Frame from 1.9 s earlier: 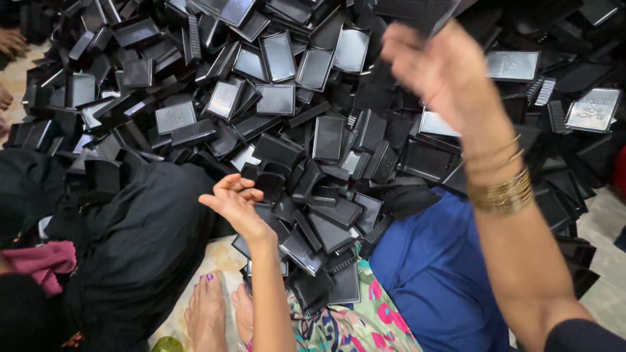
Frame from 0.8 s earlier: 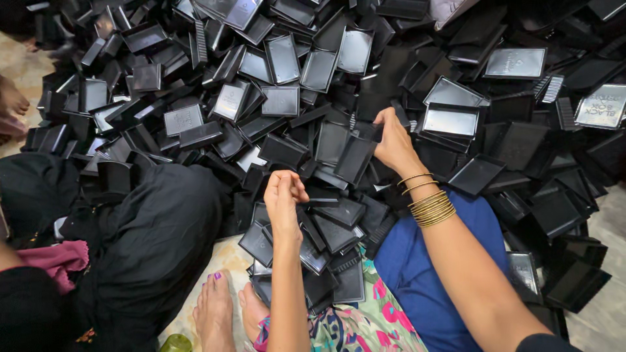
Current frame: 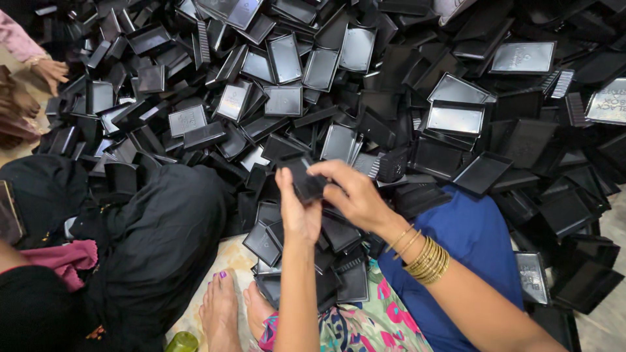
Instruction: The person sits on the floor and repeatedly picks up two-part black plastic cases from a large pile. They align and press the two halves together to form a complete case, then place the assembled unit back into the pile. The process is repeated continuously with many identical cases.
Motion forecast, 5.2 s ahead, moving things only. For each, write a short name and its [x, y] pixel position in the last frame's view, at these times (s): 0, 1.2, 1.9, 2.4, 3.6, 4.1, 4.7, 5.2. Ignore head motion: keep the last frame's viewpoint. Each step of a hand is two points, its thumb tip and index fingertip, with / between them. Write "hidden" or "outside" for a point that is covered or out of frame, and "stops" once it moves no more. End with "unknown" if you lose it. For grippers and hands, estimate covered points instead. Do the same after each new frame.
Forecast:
black plastic case half: [298, 179] [291, 185] [299, 183] [290, 215] hidden hidden hidden hidden
black plastic case half: [312, 179] [306, 174] [302, 179] [291, 211] hidden hidden hidden hidden
black plastic case half: hidden hidden hidden hidden [319, 192] [319, 192] [297, 191] [292, 192]
left hand: [280, 169]/[299, 159] [275, 172]/[279, 151] [267, 180]/[278, 152] [232, 194]/[273, 210] [293, 182]/[289, 170] [343, 222]/[354, 196] [277, 174]/[288, 179] [261, 178]/[285, 160]
right hand: [326, 182]/[323, 163] [312, 197]/[323, 172] [313, 201]/[314, 166] [311, 232]/[309, 213] [330, 150]/[336, 148] [357, 174]/[355, 163] [370, 171]/[371, 151] [347, 165]/[366, 146]

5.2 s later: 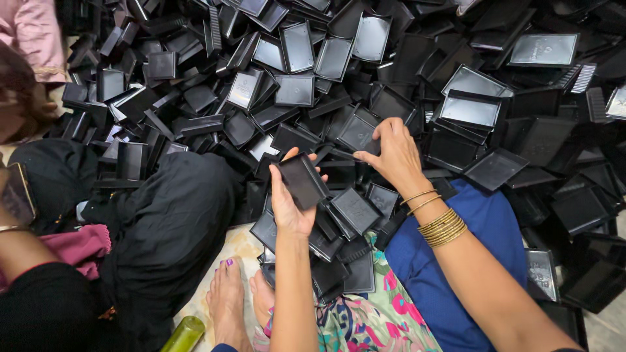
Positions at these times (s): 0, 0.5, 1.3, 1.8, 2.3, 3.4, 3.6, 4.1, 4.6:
black plastic case half: [301, 181] [313, 178] [313, 179] [307, 206] hidden hidden hidden hidden hidden
black plastic case half: [361, 134] [368, 135] [325, 173] [309, 202] hidden hidden hidden hidden hidden
black plastic case half: hidden hidden hidden hidden hidden hidden [413, 95] [279, 174] [305, 177]
black plastic case half: hidden hidden hidden hidden hidden hidden hidden [315, 162] [325, 179]
left hand: [270, 167]/[295, 149] [283, 163]/[298, 145] [294, 164]/[302, 143] [255, 182]/[284, 198] [271, 230]/[268, 227] [233, 256]/[223, 256] [236, 250]/[227, 247] [259, 164]/[263, 144] [281, 166]/[290, 146]
right hand: [357, 156]/[377, 137] [390, 128]/[358, 134] [327, 196]/[328, 153] [323, 224]/[320, 199] outside [413, 102]/[422, 93] [410, 108]/[417, 104] [331, 187]/[329, 168] [330, 187]/[338, 169]

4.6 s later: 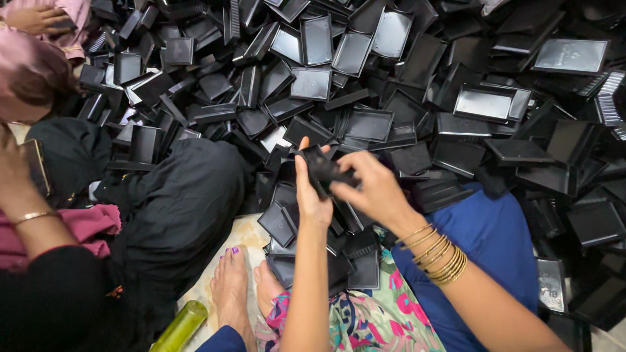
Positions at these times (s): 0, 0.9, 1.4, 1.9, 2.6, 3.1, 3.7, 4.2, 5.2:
black plastic case half: [315, 171] [320, 173] [309, 202] hidden hidden hidden hidden hidden hidden
black plastic case half: [336, 174] [328, 169] [311, 197] hidden hidden hidden hidden hidden hidden
black plastic case half: hidden hidden hidden hidden [355, 170] [300, 176] [321, 178] [329, 175] [484, 16]
black plastic case half: hidden hidden hidden hidden hidden [342, 194] [339, 177] [335, 172] [487, 12]
left hand: [292, 159]/[302, 139] [301, 161]/[310, 139] [252, 177]/[283, 195] [227, 164]/[261, 159] [331, 161]/[340, 155] [264, 164]/[301, 145] [298, 160]/[320, 147] [311, 163]/[324, 145] [263, 183]/[268, 212]
right hand: [341, 182]/[350, 164] [328, 198]/[333, 155] [324, 218]/[321, 193] [418, 78]/[416, 69] [369, 164]/[357, 156] [340, 199]/[348, 179] [338, 201]/[349, 171] [333, 200]/[338, 155] [473, 46]/[457, 44]

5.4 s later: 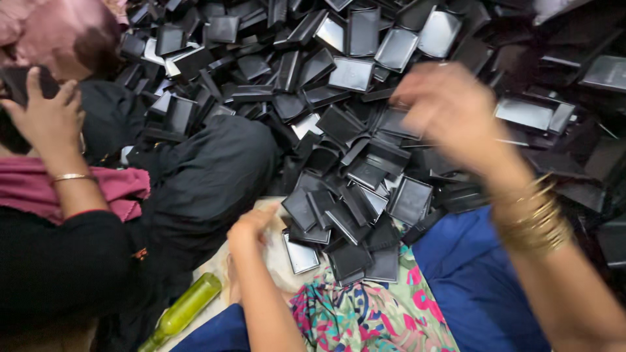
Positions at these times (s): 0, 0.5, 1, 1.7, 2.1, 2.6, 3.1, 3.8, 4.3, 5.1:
black plastic case half: hidden hidden [379, 188] [341, 196] [345, 189] [310, 165] [350, 168] [353, 169] [352, 169] [356, 195]
black plastic case half: hidden hidden hidden [378, 177] [371, 162] [363, 165] [367, 161] [368, 162] [366, 165] [359, 189]
left hand: [282, 196]/[277, 221] [290, 158]/[318, 174] [305, 174]/[304, 181] [333, 183]/[326, 186] [337, 157]/[354, 160] [291, 144]/[313, 134] [349, 154]/[356, 135] [355, 162]/[359, 140] [334, 149]/[353, 141] [317, 150]/[332, 172]
right hand: [414, 131]/[414, 102] [354, 267]/[343, 245] [391, 175]/[402, 166] [358, 220]/[353, 198] [365, 166]/[367, 151] [372, 175]/[369, 163] [366, 183]/[376, 151] [365, 183]/[379, 148] [368, 185]/[381, 148] [358, 208]/[359, 181]

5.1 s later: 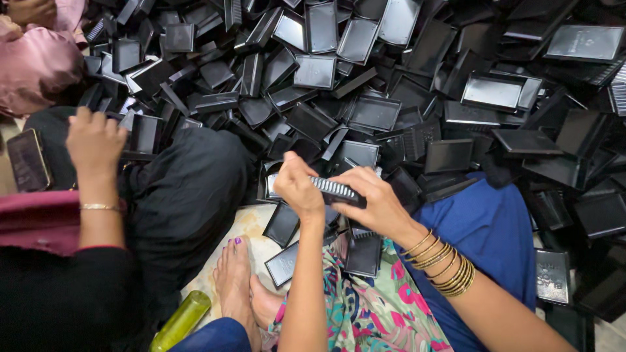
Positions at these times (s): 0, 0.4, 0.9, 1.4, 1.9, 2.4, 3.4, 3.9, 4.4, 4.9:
black plastic case half: [448, 155] [448, 155] [448, 155] [417, 122] [317, 161] [330, 166] [334, 170] [315, 195] hidden hidden
black plastic case half: hidden hidden hidden hidden [387, 140] [350, 164] [339, 166] [317, 190] hidden hidden
left hand: [288, 154]/[309, 173] [277, 159]/[308, 180] [257, 156]/[282, 154] [359, 163]/[351, 141] [281, 151]/[300, 125] [335, 152]/[332, 137] [301, 153]/[317, 137] [265, 166]/[297, 187] [276, 178]/[271, 194] [287, 189]/[277, 201]
right hand: [338, 207]/[335, 179] [346, 207]/[349, 190] [396, 96]/[415, 58] [444, 127]/[442, 110] [389, 139]/[396, 126] [366, 158]/[366, 152] [341, 188]/[348, 148] [333, 209]/[331, 188] [479, 19]/[462, 23] [360, 78]/[373, 18]

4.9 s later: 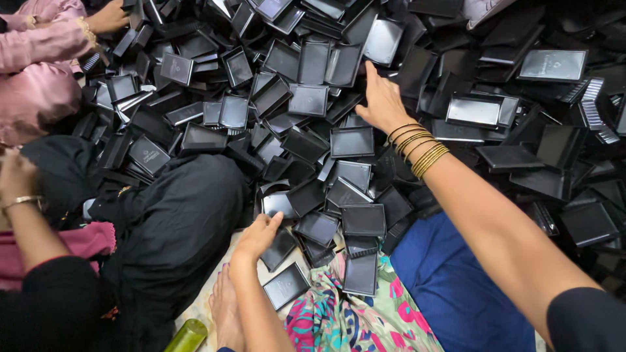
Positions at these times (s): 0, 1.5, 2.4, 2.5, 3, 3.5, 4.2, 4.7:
black plastic case half: [343, 66] [284, 194] [309, 192] [311, 193] [312, 191] [313, 205] [319, 215] hidden
black plastic case half: hidden [324, 147] [324, 177] [320, 183] [317, 186] [315, 200] [321, 210] hidden
left hand: [283, 210]/[274, 222] [257, 178]/[280, 165] [288, 175]/[309, 161] [290, 174]/[310, 160] [289, 175]/[305, 160] [268, 186]/[286, 190] [275, 183]/[301, 197] [288, 174]/[299, 175]
right hand: [350, 103]/[360, 49] [337, 171]/[335, 157] [327, 198]/[333, 164] [326, 200]/[328, 162] [320, 211]/[317, 166] [319, 217]/[316, 190] [334, 232]/[336, 217] [388, 121]/[390, 84]

